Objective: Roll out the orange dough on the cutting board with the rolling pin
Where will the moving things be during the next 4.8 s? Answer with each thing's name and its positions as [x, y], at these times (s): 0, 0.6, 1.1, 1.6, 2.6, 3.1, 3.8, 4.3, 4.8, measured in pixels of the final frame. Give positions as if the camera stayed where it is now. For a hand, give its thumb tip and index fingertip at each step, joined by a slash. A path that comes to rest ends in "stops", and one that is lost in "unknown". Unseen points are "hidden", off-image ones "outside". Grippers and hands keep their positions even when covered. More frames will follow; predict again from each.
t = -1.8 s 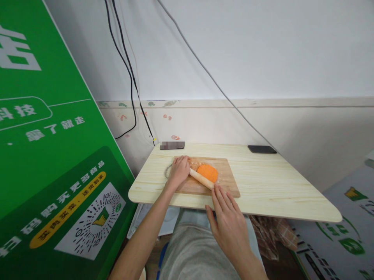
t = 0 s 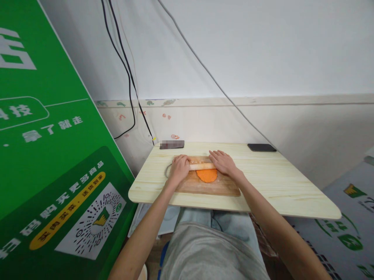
wooden rolling pin: [202, 166] [203, 170] [204, 174] [204, 170] [202, 166] [203, 170] [206, 169] stops
left hand: [185, 160]/[190, 161] [185, 161]/[191, 161] [185, 161]/[191, 160] [185, 161]/[190, 161] [185, 161]/[190, 161] [185, 161]/[190, 160] [188, 157]/[190, 161] [186, 155]/[188, 155] [185, 155]/[188, 154]
right hand: [211, 155]/[210, 151] [217, 167]/[219, 160] [217, 180]/[219, 167] [216, 167]/[216, 162] [211, 155]/[210, 152] [217, 164]/[218, 156] [200, 159]/[203, 152] [199, 160]/[202, 152] [199, 157]/[202, 148]

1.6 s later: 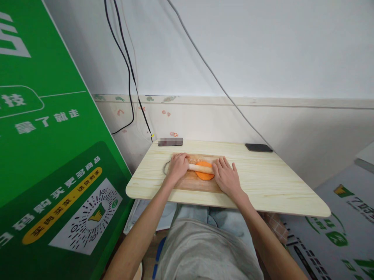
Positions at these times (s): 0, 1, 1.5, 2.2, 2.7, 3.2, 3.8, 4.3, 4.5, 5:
wooden rolling pin: [202, 169] [201, 164] [202, 168] [205, 167] [204, 167] [204, 165] [203, 161] [205, 164] [204, 162] [203, 161]
right hand: [215, 165]/[214, 161] [210, 154]/[209, 151] [216, 163]/[216, 155] [199, 158]/[202, 151] [198, 159]/[201, 151] [198, 156]/[201, 146] [197, 150]/[200, 143] [197, 155]/[199, 146] [196, 152]/[197, 145] [196, 149]/[196, 144]

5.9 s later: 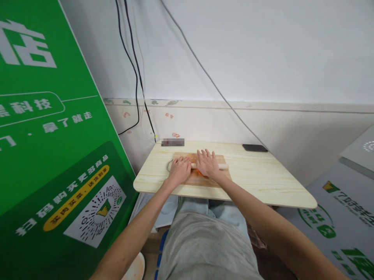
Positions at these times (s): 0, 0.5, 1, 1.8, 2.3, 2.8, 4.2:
left hand: [190, 162]/[191, 161] [190, 167]/[192, 162] [189, 156]/[188, 151] [195, 151]/[193, 146] [195, 151]/[194, 148] [194, 151]/[193, 152] [195, 158]/[192, 153]
right hand: [198, 159]/[199, 150] [197, 165]/[199, 155] [212, 155]/[211, 150] [212, 153]/[211, 150] [212, 151]/[212, 149] [211, 154]/[211, 151] unknown

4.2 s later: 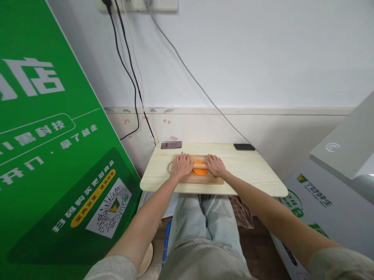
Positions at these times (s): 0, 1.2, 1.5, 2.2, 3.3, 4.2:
left hand: [191, 160]/[189, 155] [192, 167]/[190, 161] [193, 162]/[190, 156] [194, 156]/[191, 149] [192, 163]/[190, 158] [193, 170]/[192, 162]

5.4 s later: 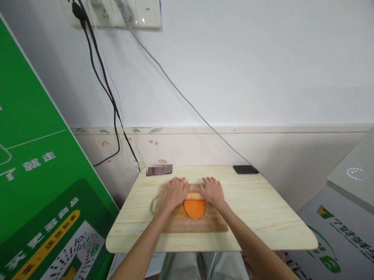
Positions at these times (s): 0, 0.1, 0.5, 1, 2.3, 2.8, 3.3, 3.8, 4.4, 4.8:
wooden rolling pin: [195, 196] [194, 195] [195, 193] [194, 194] [194, 190] [194, 195] [194, 199] [194, 196] [195, 201] [195, 205]
left hand: [186, 182]/[185, 179] [185, 181]/[185, 181] [185, 179]/[185, 181] [184, 181]/[184, 182] [183, 178]/[184, 180] [184, 187]/[183, 185] [184, 190]/[183, 187] [185, 188]/[184, 187] [186, 195]/[184, 189] [188, 204]/[184, 193]
right hand: [202, 184]/[203, 179] [202, 183]/[203, 180] [202, 180]/[204, 179] [202, 182]/[204, 180] [202, 178]/[204, 176] [203, 186]/[204, 181] [203, 188]/[203, 186] [201, 186]/[203, 186] [203, 193]/[203, 191] [205, 202]/[205, 195]

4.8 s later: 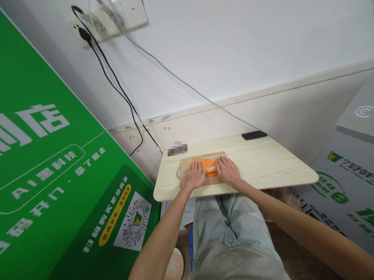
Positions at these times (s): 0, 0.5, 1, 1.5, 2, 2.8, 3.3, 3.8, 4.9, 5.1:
wooden rolling pin: [210, 169] [208, 166] [207, 162] [206, 164] [207, 167] [208, 171] [209, 173] [210, 171] [212, 155] [213, 154]
left hand: [204, 168]/[200, 163] [200, 163]/[199, 158] [199, 160]/[199, 154] [196, 160]/[195, 154] [197, 162]/[195, 154] [198, 167]/[197, 162] [199, 170]/[199, 162] [199, 168]/[188, 156] [219, 171]/[207, 158] [210, 174]/[211, 158]
right hand: [218, 164]/[217, 161] [215, 159]/[215, 154] [213, 155]/[214, 151] [213, 156]/[214, 153] [214, 159]/[215, 158] [215, 167]/[217, 158] [217, 173]/[219, 162] [218, 169]/[218, 163] [222, 152]/[224, 156] [224, 152]/[225, 156]

